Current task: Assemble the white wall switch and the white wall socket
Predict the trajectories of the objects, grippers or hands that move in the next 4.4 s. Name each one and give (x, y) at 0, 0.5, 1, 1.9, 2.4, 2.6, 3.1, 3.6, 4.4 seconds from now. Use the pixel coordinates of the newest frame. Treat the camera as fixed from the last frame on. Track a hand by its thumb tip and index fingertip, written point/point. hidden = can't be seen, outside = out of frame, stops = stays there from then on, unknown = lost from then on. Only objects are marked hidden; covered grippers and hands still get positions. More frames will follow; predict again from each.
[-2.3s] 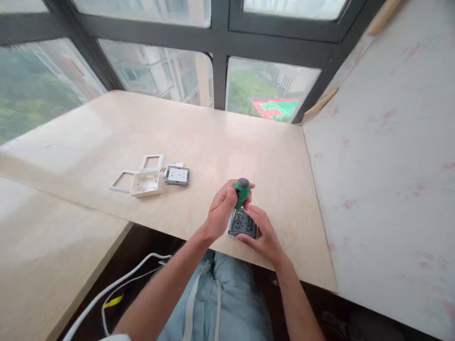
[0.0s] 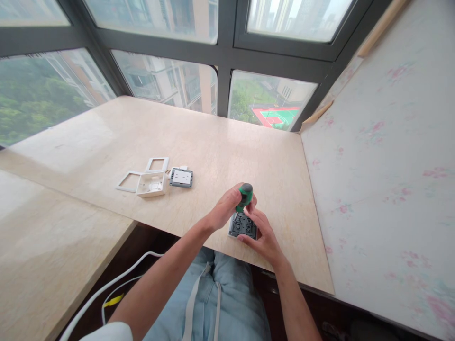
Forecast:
left hand: (237, 187)/(250, 205) (246, 207)/(247, 201) (222, 182)/(246, 201) (244, 196)/(249, 202) (241, 201)/(245, 201) (237, 194)/(246, 203) (237, 190)/(243, 193) (239, 194)/(247, 191) (236, 190)/(252, 199)

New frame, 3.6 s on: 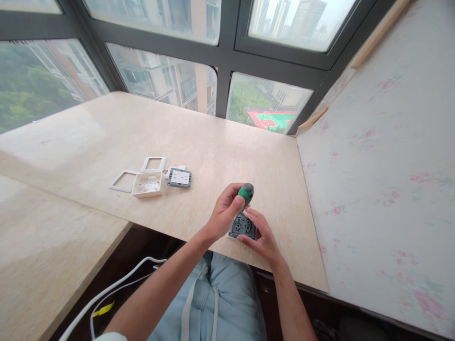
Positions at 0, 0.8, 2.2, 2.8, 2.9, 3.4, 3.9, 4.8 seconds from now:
green-handled screwdriver: (245, 197) (243, 199) (241, 202) (238, 194) (236, 194) (237, 194) (238, 196) (246, 199)
left hand: (243, 196)/(249, 192) (239, 191)/(254, 200) (232, 200)/(247, 201) (234, 185)/(242, 186) (229, 182)/(238, 188) (240, 191)/(247, 193) (238, 189)/(247, 193) (253, 204)/(249, 199)

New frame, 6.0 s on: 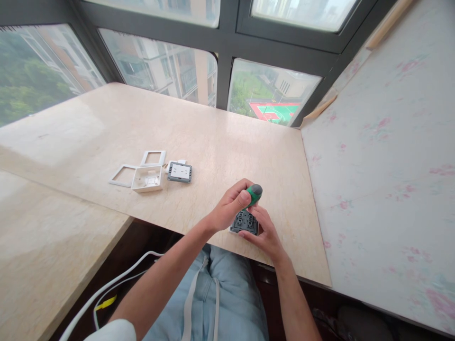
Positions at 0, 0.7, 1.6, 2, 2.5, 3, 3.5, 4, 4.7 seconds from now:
green-handled screwdriver: (252, 196) (239, 187) (246, 197) (246, 193) (214, 183) (218, 192) stops
left hand: (249, 191)/(255, 200) (236, 187)/(244, 186) (242, 178)/(251, 206) (249, 196)/(248, 197) (218, 174)/(218, 170) (225, 192)/(235, 180) (226, 195)/(237, 187) (225, 215)/(234, 201) (231, 228)/(239, 207)
right hand: (241, 231)/(246, 208) (241, 231)/(245, 207) (240, 231)/(244, 212) (241, 231)/(246, 207) (240, 231)/(245, 207) (238, 235)/(244, 206) (238, 233)/(244, 208) (240, 231)/(254, 202) (246, 231)/(260, 211)

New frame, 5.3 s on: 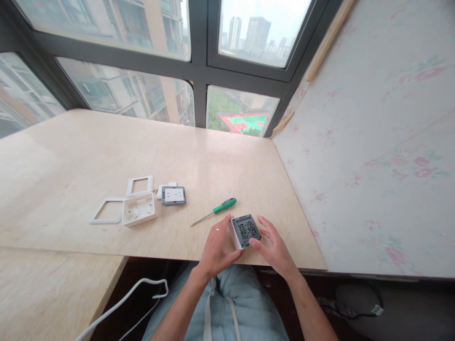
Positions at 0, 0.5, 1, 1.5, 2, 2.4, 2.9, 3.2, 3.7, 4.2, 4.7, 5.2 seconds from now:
grey switch module in white box: (245, 231) (245, 232) (244, 231) (245, 230) (242, 232) (241, 230) (243, 230) (243, 229) (240, 226) (239, 227) (240, 229) (236, 235)
left hand: (239, 248)/(230, 214) (237, 248)/(235, 224) (235, 249)/(234, 224) (239, 248)/(235, 226) (243, 252)/(231, 222) (243, 250)/(230, 219) (240, 249)/(231, 221) (240, 247)/(233, 222) (238, 244)/(229, 220) (233, 250)/(226, 215) (241, 247)/(228, 213) (240, 245)/(234, 219)
right hand: (252, 237)/(257, 217) (243, 241)/(245, 211) (240, 237)/(246, 210) (239, 236)/(248, 211) (241, 234)/(248, 211) (241, 231)/(243, 214) (246, 232)/(245, 225) (248, 231)/(247, 231) (252, 231)/(250, 234) (246, 235)/(245, 225) (248, 239)/(248, 227) (186, 209)/(184, 186)

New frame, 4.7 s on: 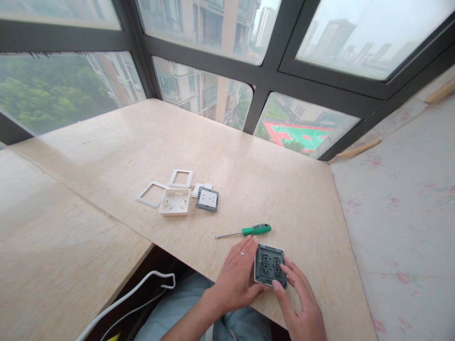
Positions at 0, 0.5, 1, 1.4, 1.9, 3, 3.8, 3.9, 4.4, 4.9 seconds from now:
white socket panel with grey rim: (208, 199) (208, 199) (207, 199) (217, 172) stops
small white rocker cover: (208, 187) (208, 187) (208, 187) (208, 187) (208, 187) (213, 194) (298, 249) (309, 257) (294, 272) (280, 273)
left hand: (265, 288)/(261, 241) (265, 286)/(265, 250) (269, 290)/(263, 243) (269, 291)/(263, 244) (269, 290)/(263, 245) (264, 288)/(264, 246) (262, 280)/(259, 242) (261, 279)/(258, 242) (272, 285)/(276, 259) (282, 278)/(284, 281)
right hand: (276, 283)/(279, 267) (218, 220)/(222, 195) (208, 211)/(205, 183) (213, 179)/(219, 172) (208, 179)/(215, 164) (205, 202)/(213, 191) (312, 248)/(287, 234) (327, 256)/(296, 244) (313, 270)/(282, 261) (292, 299)/(296, 266)

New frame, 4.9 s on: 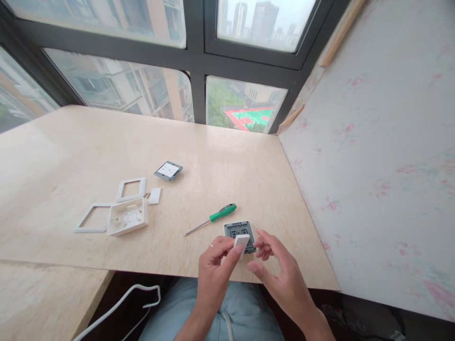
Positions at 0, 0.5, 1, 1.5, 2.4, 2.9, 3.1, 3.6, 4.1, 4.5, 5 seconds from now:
small white rocker cover: (242, 243) (251, 251) (252, 237) (253, 237) (251, 235) (248, 235) (247, 235) (245, 236) stops
left hand: (242, 246)/(245, 249) (248, 253)/(251, 241) (231, 256)/(226, 219) (238, 258)/(230, 217) (242, 260)/(232, 216) (239, 259)/(232, 219) (239, 259)/(232, 218) (237, 259)/(231, 219) (235, 259)/(229, 220) (232, 262)/(229, 220) (229, 259)/(229, 221)
right hand: (252, 261)/(254, 232) (252, 262)/(253, 231) (252, 249)/(251, 224) (254, 250)/(252, 226) (256, 250)/(250, 232) (252, 247)/(243, 234) (251, 246)/(242, 235) (246, 246)/(238, 239) (247, 246)/(240, 235) (250, 248)/(245, 231) (246, 249)/(240, 230)

